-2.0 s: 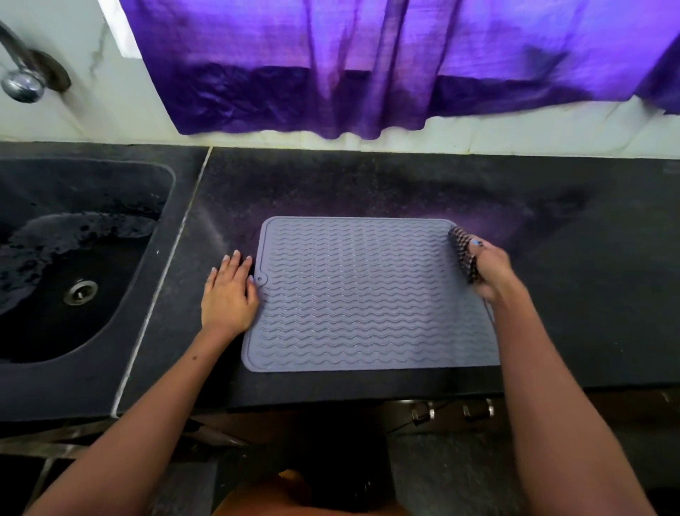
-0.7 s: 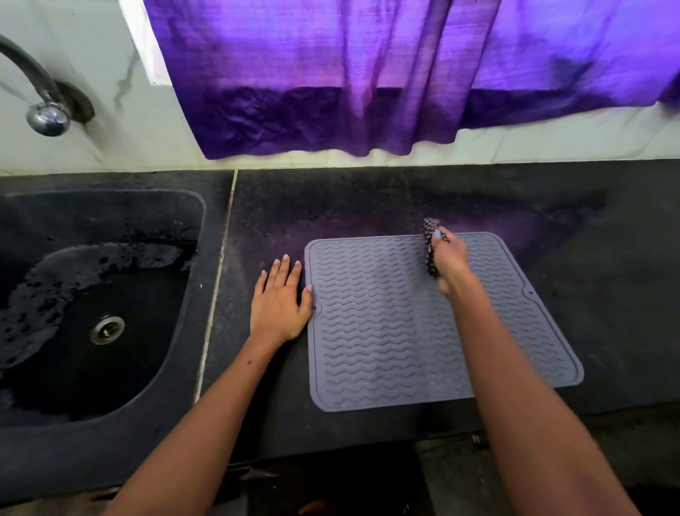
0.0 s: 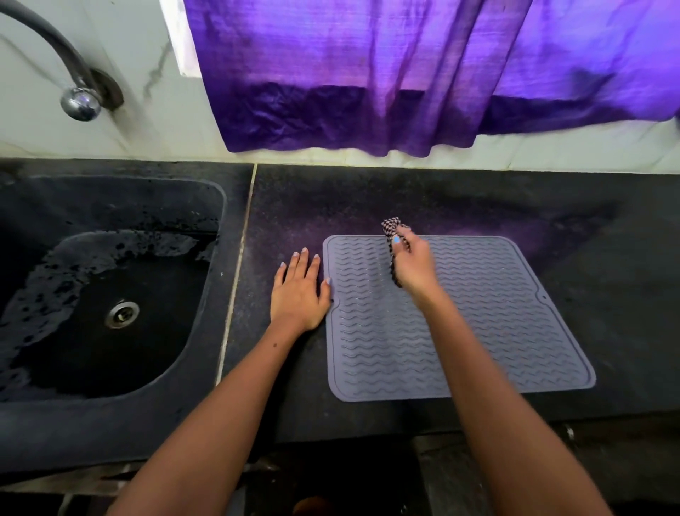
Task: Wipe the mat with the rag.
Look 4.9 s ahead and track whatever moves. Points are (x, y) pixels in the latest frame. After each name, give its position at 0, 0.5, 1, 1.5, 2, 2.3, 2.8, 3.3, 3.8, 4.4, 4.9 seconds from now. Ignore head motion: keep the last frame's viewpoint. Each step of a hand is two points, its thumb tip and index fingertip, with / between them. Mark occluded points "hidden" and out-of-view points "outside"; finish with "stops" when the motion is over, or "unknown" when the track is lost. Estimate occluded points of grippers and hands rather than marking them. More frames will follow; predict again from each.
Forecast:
black and white checkered rag: (394, 243) (354, 274) (352, 299) (412, 296) (446, 276) (435, 298) (482, 279) (491, 290) (470, 293) (502, 283) (526, 297)
left hand: (325, 277)/(313, 253) (324, 278)/(312, 253) (320, 279)/(312, 256) (330, 287)/(312, 263) (329, 286)/(313, 263) (327, 286)/(311, 263) (329, 287)/(313, 263) (330, 287)/(312, 264) stops
right hand: (394, 239)/(395, 226) (356, 272)/(351, 260) (339, 327)/(338, 289) (395, 318)/(401, 285) (447, 279)/(445, 255) (422, 329)/(423, 290) (469, 302)/(476, 266) (499, 282)/(486, 267) (464, 315)/(457, 284) (491, 306)/(489, 274) (511, 320)/(516, 288)

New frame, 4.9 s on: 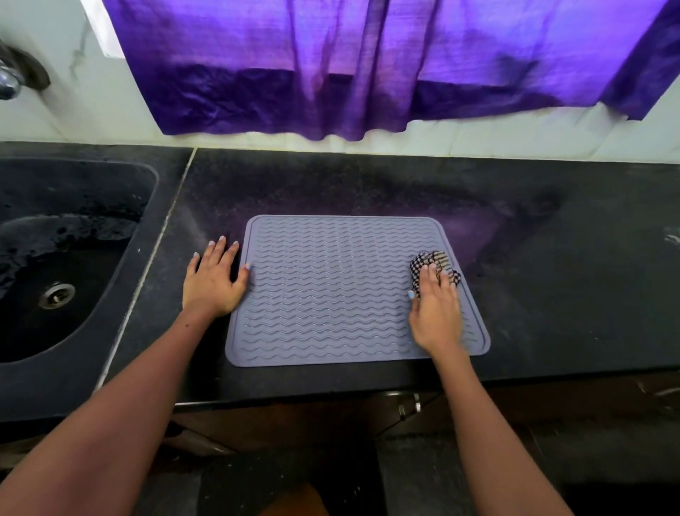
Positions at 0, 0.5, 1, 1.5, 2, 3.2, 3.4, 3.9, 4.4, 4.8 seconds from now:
black and white checkered rag: (433, 271) (488, 265) (469, 288) (470, 307) (367, 291) (275, 284) (276, 284) (259, 296) (269, 245) (255, 268)
left hand: (246, 264)/(233, 243) (245, 264)/(233, 242) (244, 263)/(232, 241) (237, 277)/(230, 252) (237, 279)/(230, 255) (232, 278)/(231, 256) (233, 279)/(231, 255) (226, 276)/(229, 253) stops
right hand: (418, 293)/(426, 263) (473, 275)/(488, 256) (470, 279)/(468, 269) (455, 318)/(464, 298) (355, 316)/(363, 282) (265, 302)/(274, 267) (261, 314)/(265, 276) (243, 332)/(249, 290) (265, 251)/(271, 228) (247, 286)/(245, 262)

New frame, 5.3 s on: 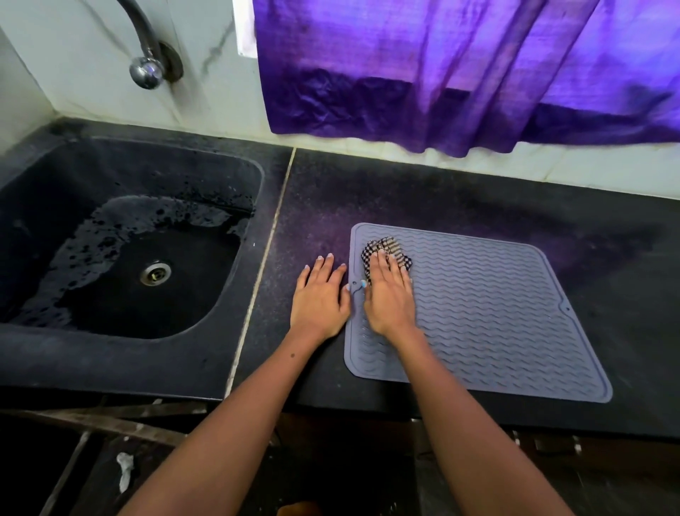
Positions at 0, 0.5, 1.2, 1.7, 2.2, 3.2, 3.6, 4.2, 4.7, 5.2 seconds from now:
black and white checkered rag: (385, 257) (381, 231) (406, 236) (442, 226) (433, 251) (505, 237) (486, 258) (518, 254) (531, 268) (556, 297)
left hand: (346, 282)/(341, 259) (351, 265)/(342, 238) (354, 265)/(345, 241) (360, 266)/(345, 241) (362, 267)/(346, 243) (359, 267)/(345, 244) (360, 267)/(345, 244) (362, 267)/(345, 243) (362, 267)/(344, 244) (356, 267)/(344, 245)
right hand: (370, 283)/(375, 250) (376, 247)/(379, 219) (397, 250)/(401, 223) (448, 216)/(441, 207) (424, 256)/(420, 239) (481, 253)/(486, 224) (489, 247)/(484, 236) (517, 250)/(519, 237) (521, 285)/(524, 260) (543, 318)/(550, 290)

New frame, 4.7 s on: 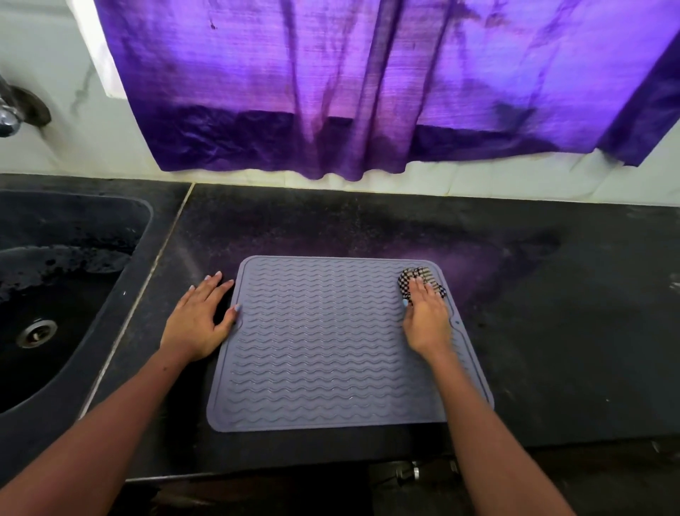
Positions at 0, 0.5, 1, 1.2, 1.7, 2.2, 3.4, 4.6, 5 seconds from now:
black and white checkered rag: (420, 285) (440, 313) (468, 313) (452, 342) (477, 338) (462, 359) (367, 331) (287, 334) (302, 316)
left hand: (237, 305)/(229, 281) (236, 305)/(228, 282) (236, 309)/(229, 283) (236, 309)/(229, 283) (232, 328)/(222, 300) (229, 333)/(221, 306) (229, 331)/(223, 305) stops
right hand: (411, 303)/(414, 277) (429, 335)/(435, 305) (464, 319)/(470, 302) (436, 366)/(443, 331) (477, 344)/(481, 329) (462, 347)/(454, 333) (349, 354)/(350, 317) (266, 369)/(270, 328) (300, 303)/(294, 291)

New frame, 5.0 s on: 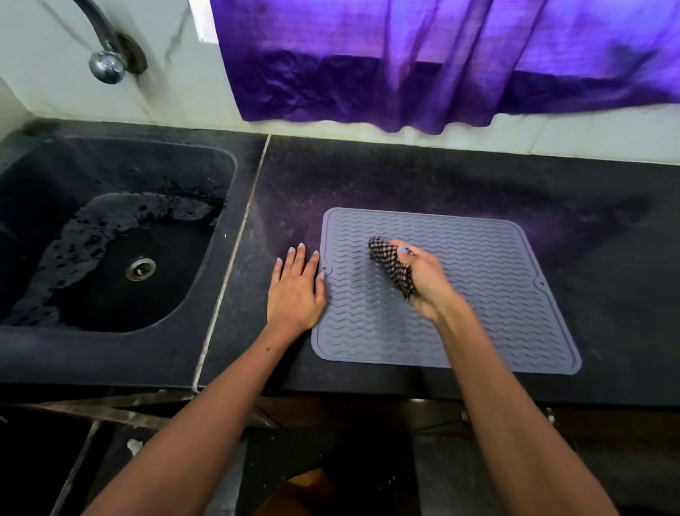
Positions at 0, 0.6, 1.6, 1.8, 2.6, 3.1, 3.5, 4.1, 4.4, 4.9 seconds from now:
black and white checkered rag: (392, 266) (356, 275) (355, 237) (355, 237) (350, 221) (366, 221) (385, 222) (409, 222) (388, 258) (380, 271)
left hand: (320, 273)/(313, 250) (317, 273)/(312, 248) (318, 271)/(314, 246) (320, 271)/(315, 246) (319, 265)/(314, 237) stops
right hand: (393, 253)/(384, 242) (355, 261)/(349, 247) (334, 256)/(337, 225) (339, 241)/(335, 221) (347, 204)/(346, 206) (350, 240)/(360, 214) (382, 234)/(390, 208) (407, 224)/(414, 208) (376, 283)/(384, 248) (369, 284)/(378, 255)

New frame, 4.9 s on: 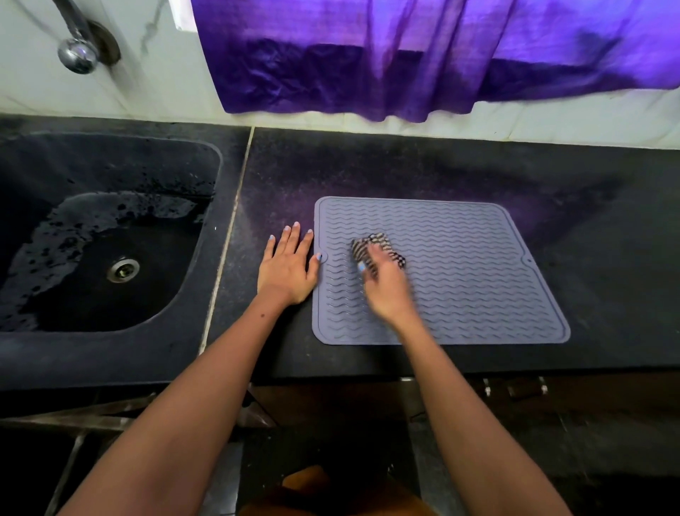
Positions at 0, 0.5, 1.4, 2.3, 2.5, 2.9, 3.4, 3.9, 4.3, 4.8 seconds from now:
black and white checkered rag: (376, 254) (374, 247) (392, 274) (422, 268) (430, 265) (443, 270) (490, 238) (469, 257) (486, 259) (532, 243)
right hand: (366, 268)/(373, 239) (373, 251)/(380, 231) (372, 298)/(381, 262) (399, 291)/(407, 257) (437, 253)/(426, 245) (421, 295)/(429, 259) (479, 247)/(487, 223) (475, 246)/(467, 233) (465, 278)/(475, 244) (522, 247)/(532, 230)

